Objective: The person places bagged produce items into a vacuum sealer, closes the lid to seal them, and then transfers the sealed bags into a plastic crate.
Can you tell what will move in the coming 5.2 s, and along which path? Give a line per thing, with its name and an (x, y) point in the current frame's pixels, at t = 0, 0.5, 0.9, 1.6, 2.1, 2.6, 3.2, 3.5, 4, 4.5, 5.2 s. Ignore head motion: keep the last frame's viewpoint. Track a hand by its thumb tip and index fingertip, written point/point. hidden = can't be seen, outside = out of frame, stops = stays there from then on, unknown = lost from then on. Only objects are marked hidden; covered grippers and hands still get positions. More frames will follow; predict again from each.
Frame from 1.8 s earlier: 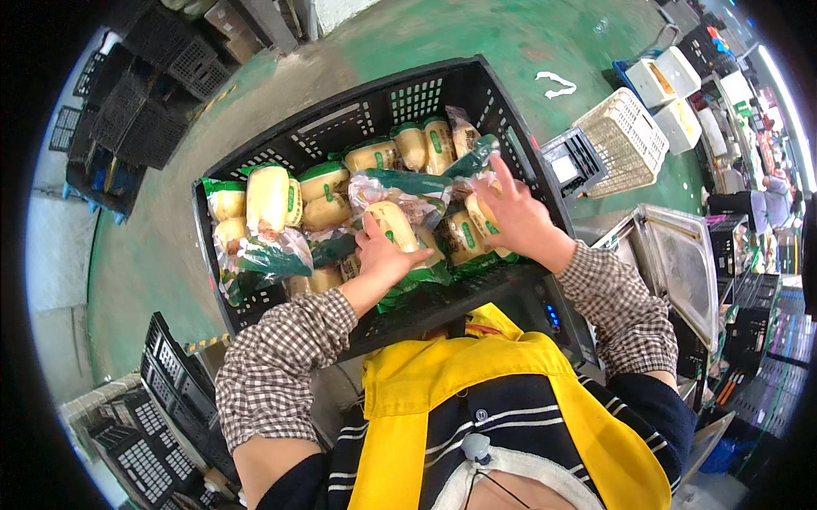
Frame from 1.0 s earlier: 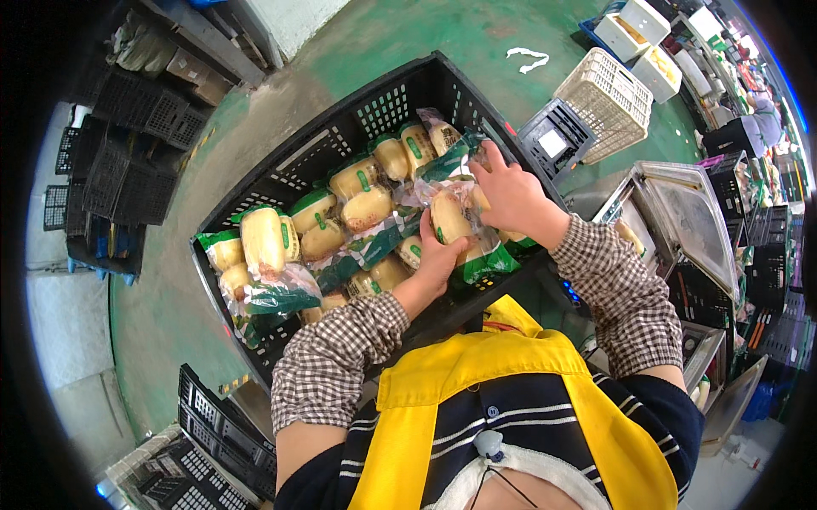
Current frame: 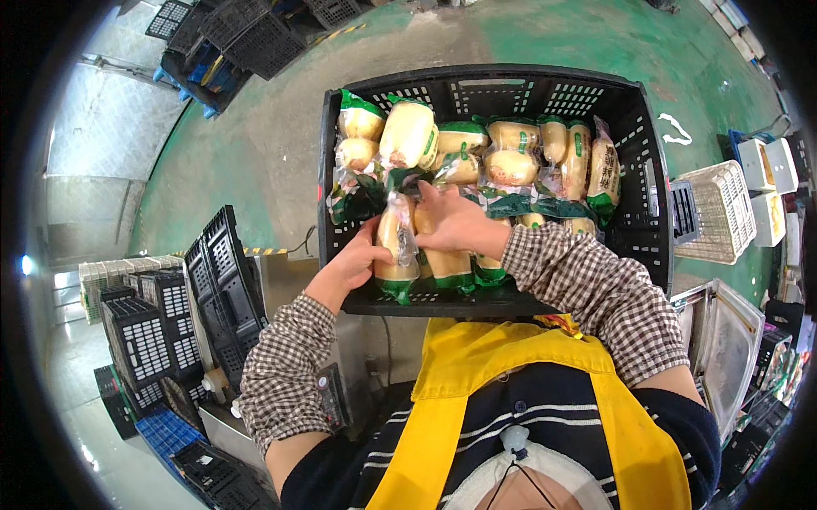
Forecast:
bag of lotus root: (397, 240) (362, 235) (363, 253) (357, 226) hidden hidden hidden hidden hidden hidden hidden
bag of lotus root: (443, 250) (410, 248) (404, 245) (405, 226) (438, 230) hidden hidden hidden hidden hidden hidden
bag of lotus root: (682, 326) (682, 326) (682, 326) (682, 326) (682, 326) (682, 326) (662, 265) (661, 256) (722, 177) (441, 107) hidden
left hand: (390, 254)/(394, 218) (371, 251)/(353, 205) (345, 246)/(347, 218) (385, 277)/(394, 239) (452, 198)/(468, 168) (597, 240)/(608, 237) (633, 246)/(624, 250) (644, 257)/(636, 257) (557, 119)/(548, 100) (408, 135)/(385, 132) (515, 106)/(512, 78)
right hand: (418, 240)/(422, 181) (385, 211)/(378, 186) (400, 247)/(392, 188) (393, 262)/(422, 211) (532, 259)/(539, 238) (645, 370)/(652, 373) (604, 404)/(611, 403) (615, 388)/(622, 385) (623, 305)/(626, 297) (613, 275)/(616, 266) (637, 322)/(640, 321)

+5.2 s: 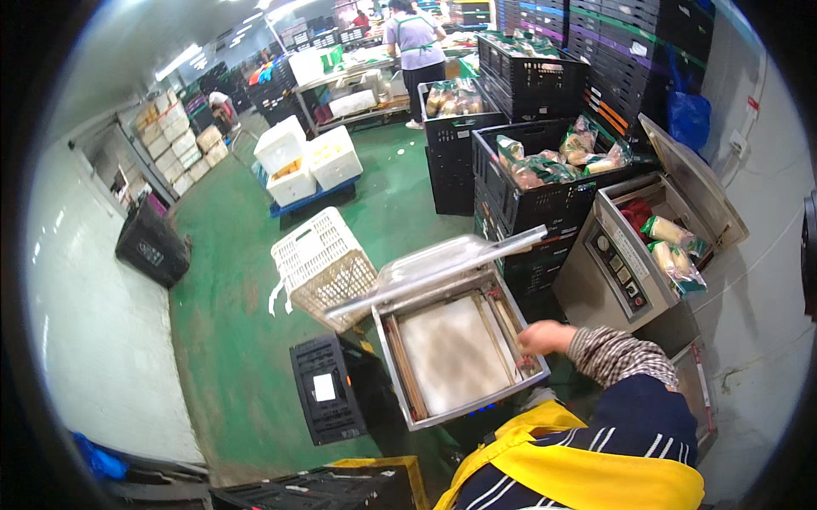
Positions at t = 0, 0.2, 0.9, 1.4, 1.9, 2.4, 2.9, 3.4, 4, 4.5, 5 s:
bag of lotus root: (511, 153) (511, 153) (514, 160) (573, 215) (470, 348) (457, 357) (447, 354) (440, 349) stops
left hand: outside (326, 509)/(297, 506) (502, 448)/(495, 453) (585, 305)/(556, 279) (466, 361)/(464, 358) (444, 381)/(447, 378) (444, 381)/(448, 379) (424, 382)/(420, 386) (416, 399)/(416, 402) (426, 378)/(427, 382) (417, 383)/(417, 378)
right hand: (524, 356)/(522, 346) (555, 257)/(559, 256) (515, 153)/(513, 153) (593, 214)/(594, 216) (457, 329)/(462, 334) (442, 338)/(443, 336) (424, 326)/(429, 329) (411, 324)/(417, 326) (411, 325)/(417, 327) (407, 327)/(412, 328) (401, 323)/(407, 322)

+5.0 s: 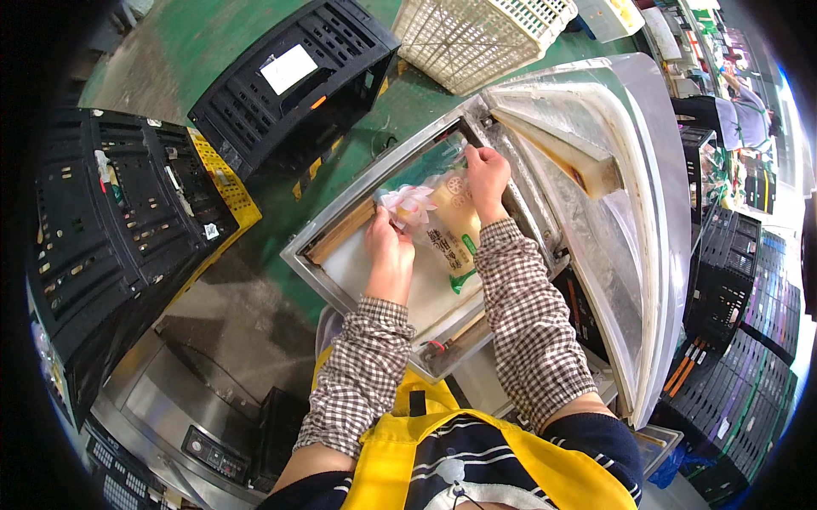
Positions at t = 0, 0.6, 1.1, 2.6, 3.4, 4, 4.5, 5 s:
clear vacuum sealer lid with red stripe: (610, 210) (610, 210) (610, 210) (475, 261) (450, 245) (449, 240) (450, 245) (444, 233)
left hand: (379, 204)/(388, 199) (387, 203)/(390, 203) (358, 211)/(343, 210) (272, 138)/(290, 141) (299, 238)/(291, 258) (322, 206)/(308, 240) (331, 206)/(314, 239) (314, 197)/(299, 231)
right hand: (471, 147)/(473, 154) (461, 135)/(470, 146) (494, 193)/(498, 191) (507, 380)/(553, 355) (401, 343)/(441, 328) (396, 341)/(438, 328) (536, 381)/(535, 382) (644, 343)/(673, 353)

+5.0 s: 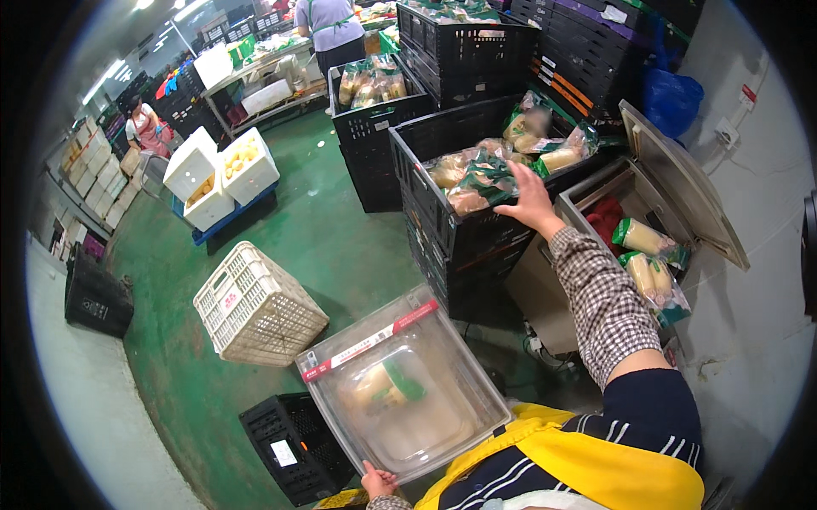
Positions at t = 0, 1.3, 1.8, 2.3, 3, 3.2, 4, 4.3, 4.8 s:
clear vacuum sealer lid with red stripe: (403, 385) (402, 401) (402, 386) (411, 384) (497, 396) (497, 396) (497, 396) hidden hidden
bag of lotus root: (526, 125) (533, 130) (562, 133) (627, 440) (609, 483) (601, 475) (608, 441) (615, 420) (623, 420)
bag of lotus root: hidden hidden hidden (633, 440) (633, 440) (633, 440) (610, 438) (611, 433) (655, 455)
left hand: (362, 460)/(380, 473) (361, 478)/(381, 489) (370, 461)/(388, 473) (371, 446)/(383, 455) (607, 458)/(615, 459) (603, 462)/(611, 459) (620, 438)/(626, 431) (628, 411)/(635, 407) (643, 408)/(645, 409)
right hand: (502, 207)/(513, 163) (554, 137)/(556, 138) (593, 103)/(584, 105) (658, 411)/(654, 412) (635, 467)/(621, 472) (622, 471)/(616, 472) (604, 436)/(599, 434) (610, 427)/(596, 433) (644, 455)/(642, 457)

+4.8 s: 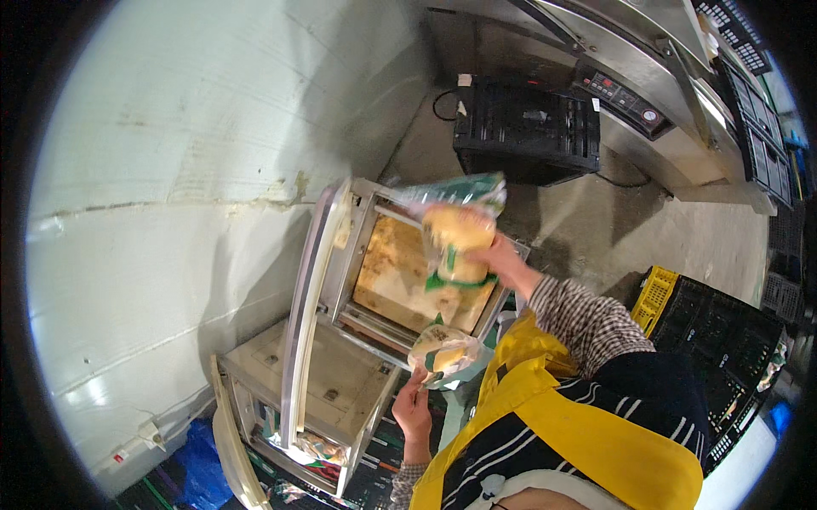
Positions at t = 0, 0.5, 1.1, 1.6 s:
bag of lotus root: (446, 353) (454, 301) (418, 289) (417, 260)
bag of lotus root: (457, 232) (544, 124) stops
left hand: (424, 387)/(421, 377) (422, 319)/(423, 316) (384, 299)/(384, 296) (377, 241)/(380, 244)
right hand: (467, 251)/(468, 229) (552, 152)/(553, 151) (441, 281)/(441, 281) (460, 263)/(458, 268)

